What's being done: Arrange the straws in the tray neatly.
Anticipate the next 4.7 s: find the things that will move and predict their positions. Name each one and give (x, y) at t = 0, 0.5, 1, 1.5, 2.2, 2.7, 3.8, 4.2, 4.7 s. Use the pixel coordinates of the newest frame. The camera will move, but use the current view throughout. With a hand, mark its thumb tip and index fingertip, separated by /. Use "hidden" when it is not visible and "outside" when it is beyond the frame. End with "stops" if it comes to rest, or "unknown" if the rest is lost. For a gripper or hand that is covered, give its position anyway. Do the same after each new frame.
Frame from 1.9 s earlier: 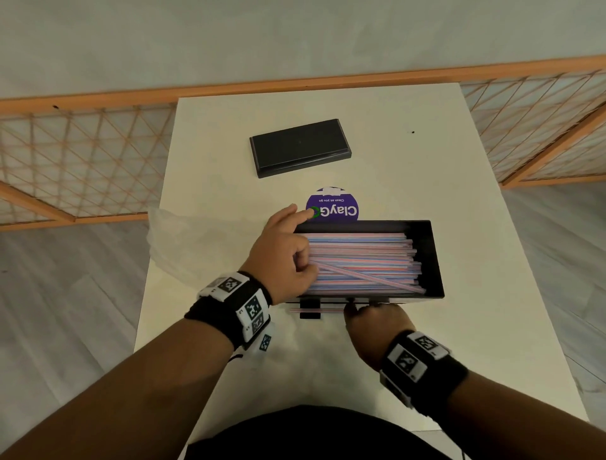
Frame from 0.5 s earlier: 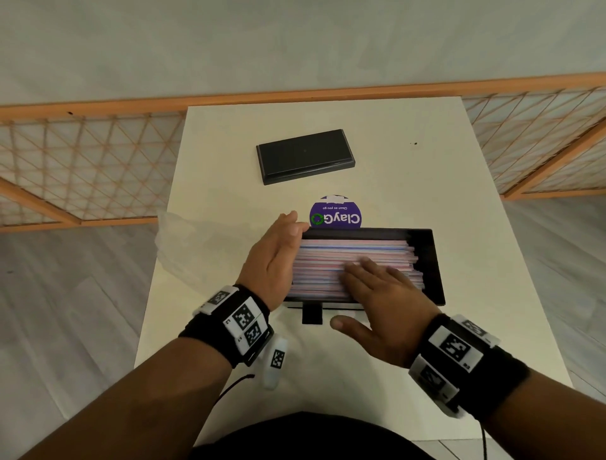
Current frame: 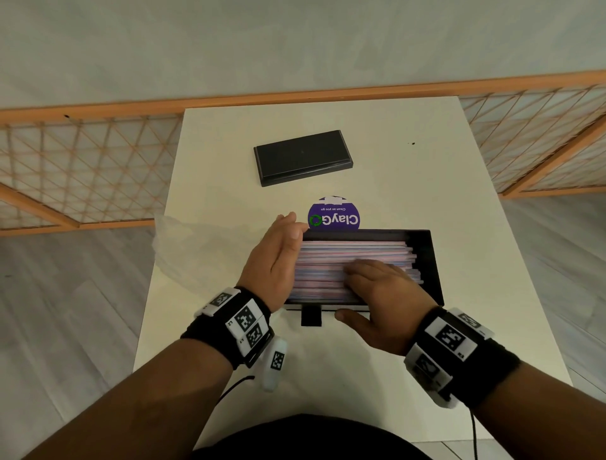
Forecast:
black rectangular tray: (362, 269) (356, 269) (359, 228) (349, 263) stops
bunch of pink and blue striped straws: (347, 268) (351, 271) (358, 231) (343, 263) (334, 264) stops
left hand: (295, 230)/(311, 227) (294, 220)/(295, 237) (265, 193)/(305, 211) (277, 208)/(300, 233) (249, 206)/(269, 236) (261, 203)/(279, 239) (318, 213)/(321, 242) (322, 214)/(324, 242) (326, 218)/(328, 250)
right hand: (338, 319)/(349, 297) (418, 273)/(432, 272) (442, 209)/(457, 235) (414, 267)/(411, 272) (346, 248)/(352, 257) (340, 251)/(344, 267) (340, 241)/(340, 253) (346, 237)/(345, 246) (346, 231)/(345, 237)

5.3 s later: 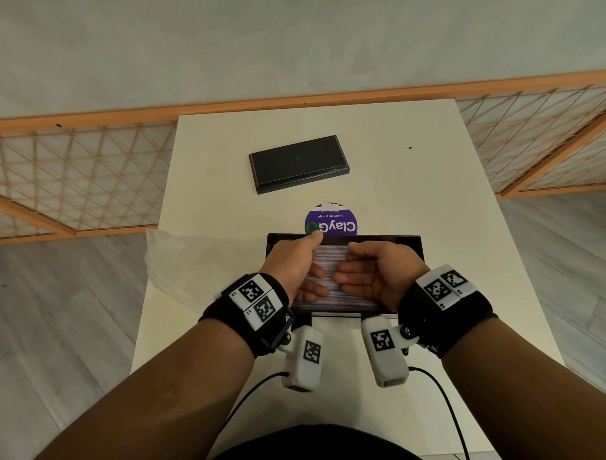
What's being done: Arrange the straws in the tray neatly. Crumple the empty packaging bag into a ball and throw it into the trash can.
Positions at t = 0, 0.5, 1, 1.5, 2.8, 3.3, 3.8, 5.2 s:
bunch of pink and blue striped straws: (331, 273) (333, 273) (343, 276) (336, 275) (341, 286) stops
clear plastic packaging bag: (197, 265) (197, 265) (197, 265) (197, 265) hidden (282, 136) (431, 143) (340, 201)
left hand: (321, 228)/(322, 251) (331, 239)/(331, 275) (324, 234)/(321, 262) (332, 240)/(330, 276) (254, 311)/(227, 279) (266, 144)/(274, 145) (359, 195)/(338, 136) (361, 223)/(347, 164)
right hand: (345, 247)/(343, 256) (346, 245)/(344, 258) (380, 220)/(387, 230) (343, 259)/(347, 273) (413, 191)/(406, 199) (357, 200)/(375, 113) (375, 173)/(376, 171) (332, 217)/(326, 194)

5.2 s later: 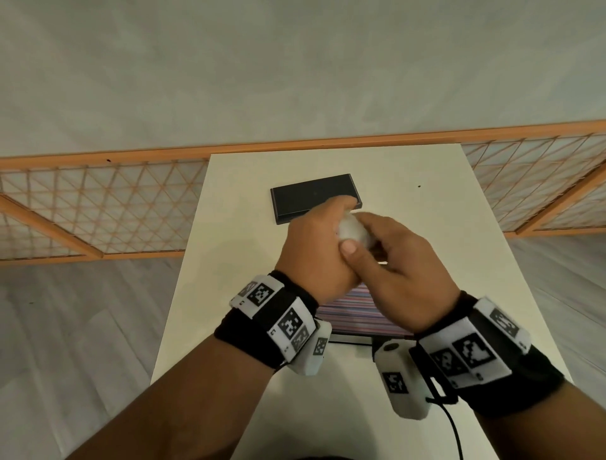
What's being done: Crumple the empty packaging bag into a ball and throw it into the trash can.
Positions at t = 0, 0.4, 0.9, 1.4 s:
clear plastic packaging bag: (352, 230) (375, 277) (327, 276) (282, 276)
left hand: (371, 251)/(359, 200) (385, 281)/(391, 231) (383, 284)/(386, 219) (308, 263)/(291, 278)
right hand: (346, 243)/(340, 224) (362, 255)/(366, 282) (363, 262)/(353, 292) (348, 319)/(365, 328)

